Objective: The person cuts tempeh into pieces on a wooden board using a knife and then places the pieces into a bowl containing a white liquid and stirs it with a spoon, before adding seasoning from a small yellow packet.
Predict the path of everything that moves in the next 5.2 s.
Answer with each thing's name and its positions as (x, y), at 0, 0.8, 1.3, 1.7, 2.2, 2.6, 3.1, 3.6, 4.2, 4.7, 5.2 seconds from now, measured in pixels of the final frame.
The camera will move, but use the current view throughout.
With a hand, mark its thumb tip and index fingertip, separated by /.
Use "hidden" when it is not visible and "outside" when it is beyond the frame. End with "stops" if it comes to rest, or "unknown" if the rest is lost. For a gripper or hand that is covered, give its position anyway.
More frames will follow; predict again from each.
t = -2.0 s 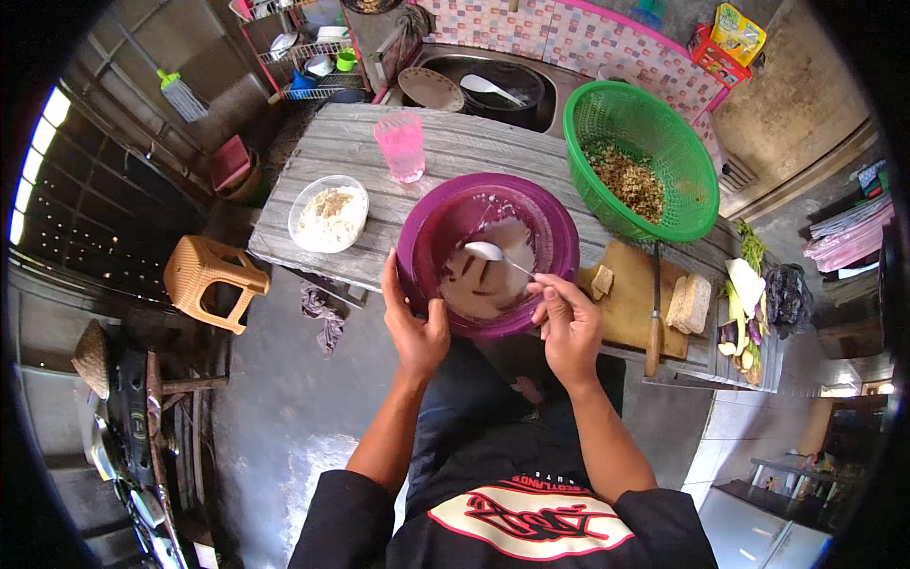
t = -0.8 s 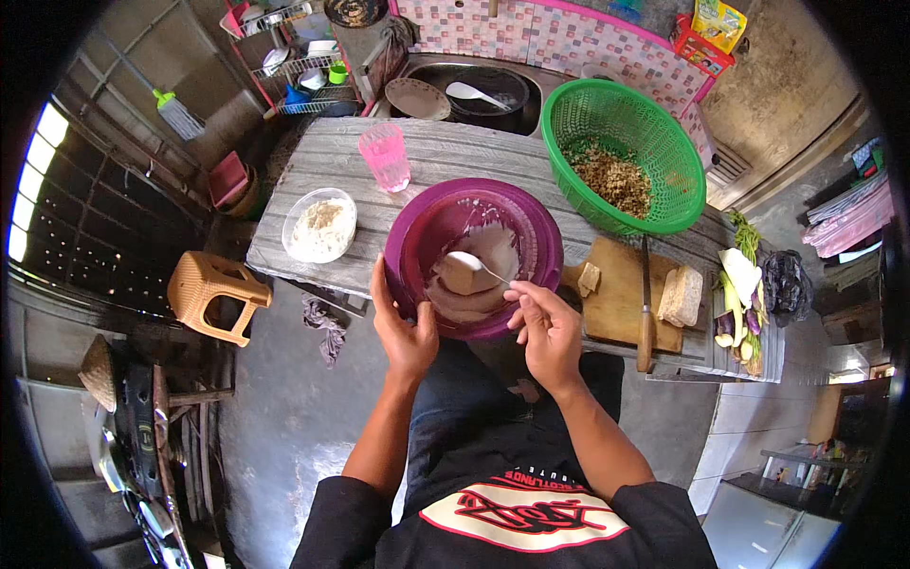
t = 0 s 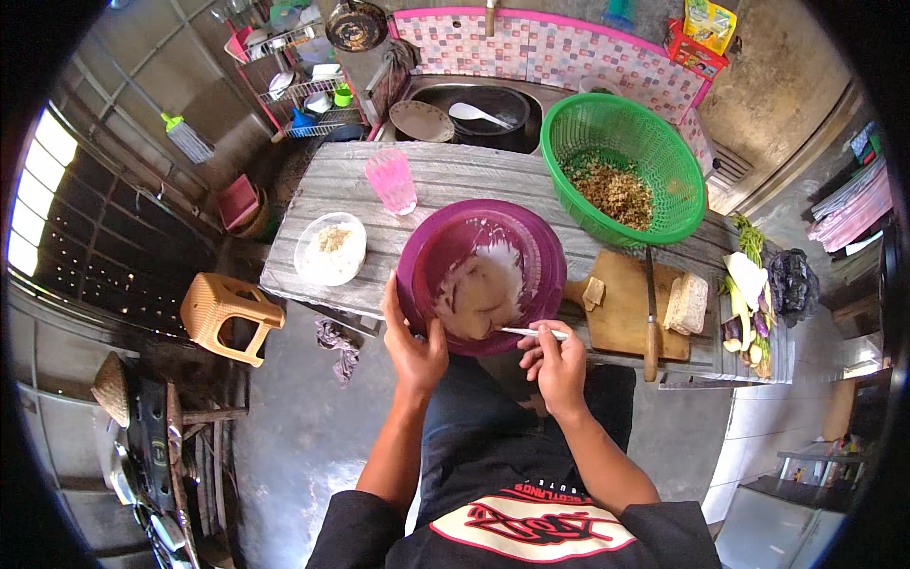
purple plastic bowl: (481, 276) (483, 276) (480, 277) (480, 274) (481, 274) (474, 270) (475, 269) (460, 264) stops
metal spoon: (515, 330) (522, 281) (507, 330) (488, 310) (519, 326) (490, 310) (516, 315) (503, 306) (518, 279) stops
left hand: (432, 318)/(392, 273) (429, 317)/(389, 273) (430, 314)/(390, 270) (430, 313)/(387, 270) (429, 316)/(390, 270) (423, 311)/(384, 269) (422, 310)/(385, 266) (415, 294)/(380, 264) (512, 311)/(521, 290) (591, 293)/(589, 253) (600, 280)/(600, 265)
right hand: (544, 325)/(531, 327) (566, 306)/(556, 299) (536, 320)/(522, 324) (524, 327)/(517, 319) (545, 319)/(539, 322) (533, 314)/(521, 313) (548, 307)/(545, 307) (523, 296)/(522, 292) (575, 291)/(581, 278) (607, 297)/(611, 276) (612, 298)/(618, 278)

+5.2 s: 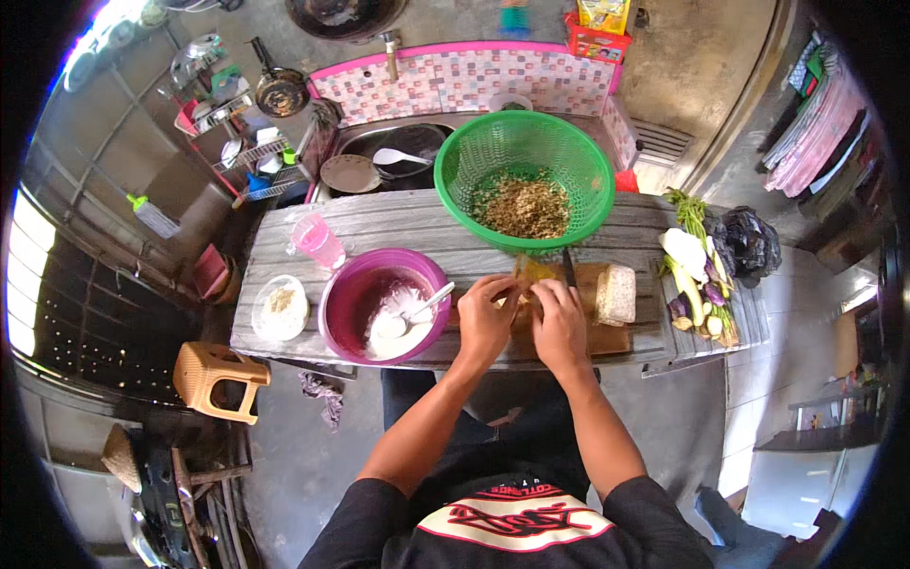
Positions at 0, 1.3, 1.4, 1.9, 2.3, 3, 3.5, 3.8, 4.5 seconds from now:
small yellow seasoning packet: (532, 275) (506, 330) (518, 337) (510, 349) (506, 359) (511, 358) (497, 362) (491, 372) (500, 375)
left hand: (516, 292)/(514, 278) (508, 340)/(508, 331) (500, 334)/(500, 323) (483, 334)/(483, 327) (496, 346)/(497, 338) (485, 337)/(484, 330) (483, 345)/(483, 336) (487, 364)/(476, 359) (489, 368)/(487, 355)
right hand: (535, 307)/(537, 286) (501, 356)/(503, 317) (511, 346)/(507, 326) (503, 355)/(525, 306) (504, 373)/(488, 344) (523, 318)/(499, 339) (502, 352)/(496, 346) (499, 368)/(505, 366) (509, 365)/(513, 364)

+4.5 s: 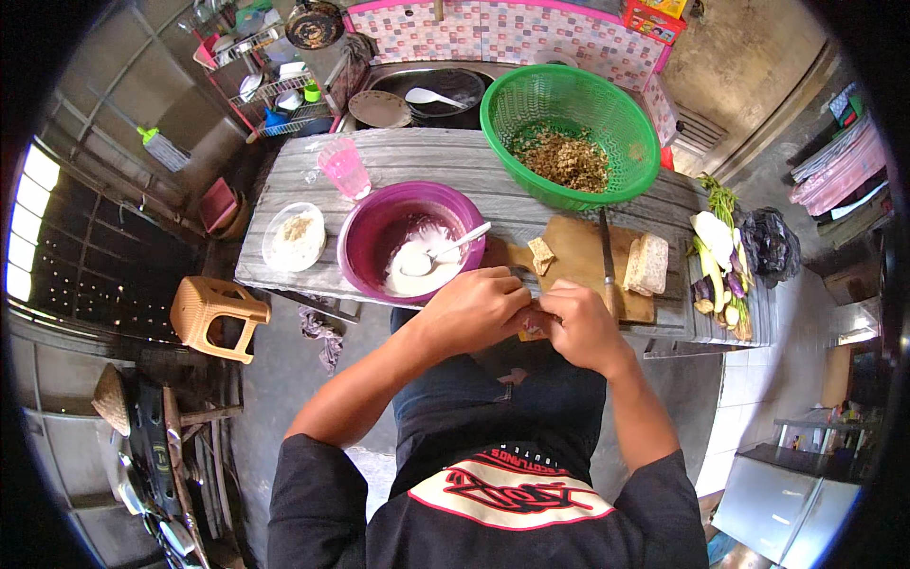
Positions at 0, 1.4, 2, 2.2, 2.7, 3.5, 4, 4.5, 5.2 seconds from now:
small yellow seasoning packet: (532, 326) (535, 294) (441, 254) (412, 241) (408, 246) (427, 249) (437, 248) (440, 252) (532, 250)
left hand: (519, 318)/(519, 304) (528, 292)/(526, 281) (401, 222)/(403, 233) (402, 233)/(400, 237) (364, 229)/(369, 236) (403, 245)/(403, 238) (407, 246)/(403, 245) (405, 247)/(399, 243) (483, 247)/(489, 237)
right hand: (539, 318)/(543, 317) (534, 293)/(536, 286) (411, 236)/(411, 232) (411, 239)/(408, 229) (405, 241)/(403, 237) (427, 245)/(430, 240) (433, 246)/(434, 235) (434, 251)/(436, 233) (528, 245)/(533, 238)

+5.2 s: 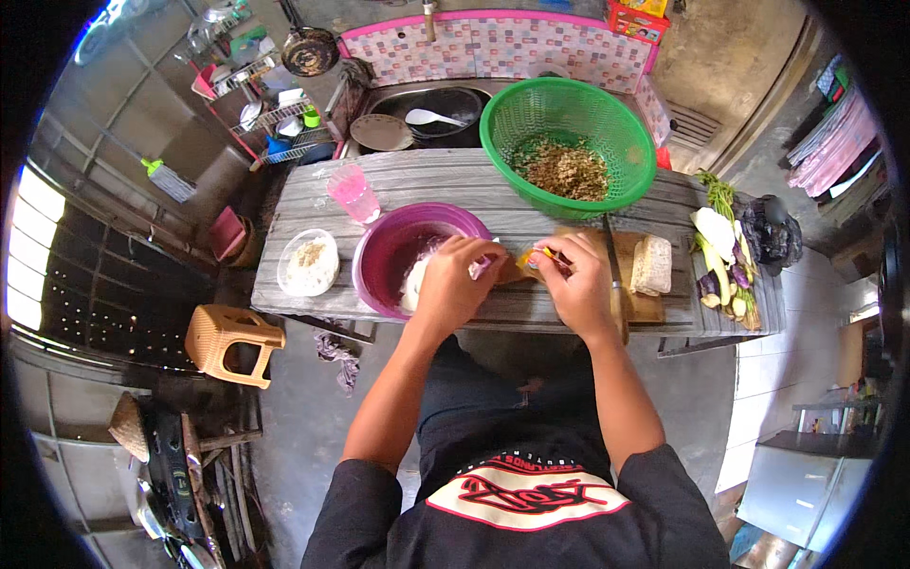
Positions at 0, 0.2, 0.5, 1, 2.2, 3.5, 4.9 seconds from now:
small yellow seasoning packet: (540, 260) (605, 273) (708, 286) (757, 269) (751, 293) (454, 242) (440, 261)
left hand: (493, 262)/(499, 252) (555, 270)/(559, 260) (682, 270)/(683, 262) (752, 257)/(758, 250) (733, 283)/(740, 278) (383, 293)/(366, 273) (396, 292)/(387, 271)
right hand: (537, 256)/(540, 249) (604, 268)/(609, 263) (708, 278)/(710, 276) (757, 273)/(759, 272) (746, 286)/(755, 285) (454, 256)/(453, 240) (447, 268)/(448, 254)

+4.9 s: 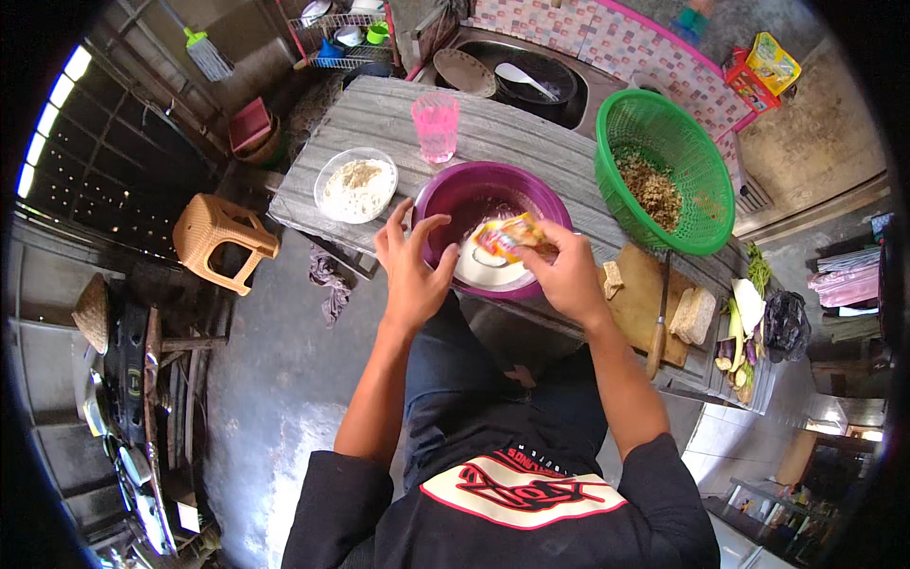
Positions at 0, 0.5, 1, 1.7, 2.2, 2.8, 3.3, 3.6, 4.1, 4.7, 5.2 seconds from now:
small yellow seasoning packet: (512, 236) (516, 221) (519, 216) (519, 218) (522, 219) (523, 220) (525, 219) (526, 220) (527, 221) stops
left hand: (450, 251)/(448, 225) (504, 235)/(500, 221) (506, 238)/(497, 229) (506, 237)/(498, 228) (510, 237)/(502, 228) (509, 238)/(503, 226) (512, 238)/(504, 227) (515, 237)/(505, 224) (516, 239)/(510, 226) stops

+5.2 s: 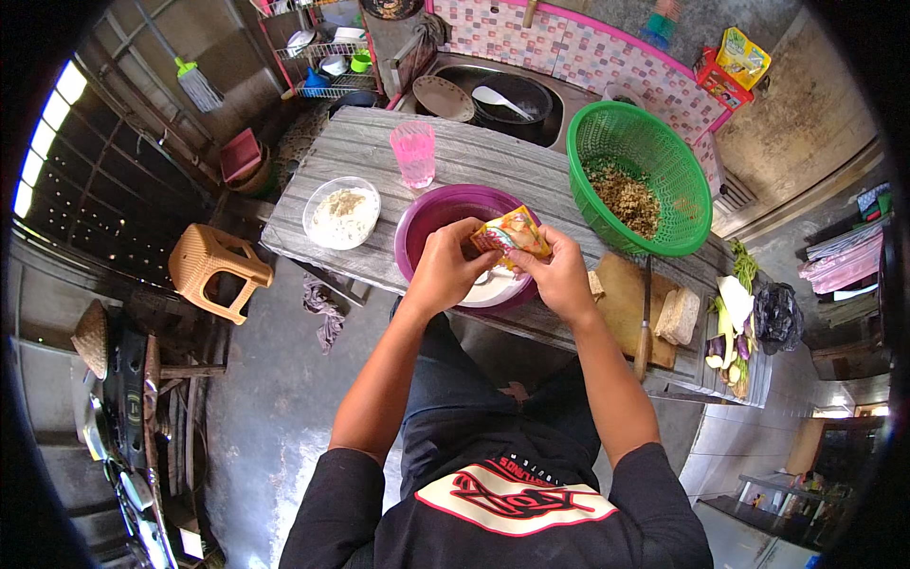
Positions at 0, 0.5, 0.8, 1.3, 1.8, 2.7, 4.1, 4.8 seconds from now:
small yellow seasoning packet: (510, 236) (507, 236) (504, 236) (508, 232) (467, 219) (426, 183) (446, 188) (428, 187)
left hand: (498, 254)/(490, 239) (498, 257)/(489, 239) (497, 253)/(489, 237) (500, 252)/(492, 236) (460, 220)/(454, 206) (421, 273)/(407, 238) (413, 274)/(412, 259) (419, 276)/(410, 248)
right hand: (508, 252)/(517, 249) (509, 250)/(516, 247) (505, 249)/(512, 245) (511, 247)/(515, 236) (496, 241)/(484, 218) (454, 183)/(457, 177) (473, 189)/(471, 188) (538, 275)/(539, 251)

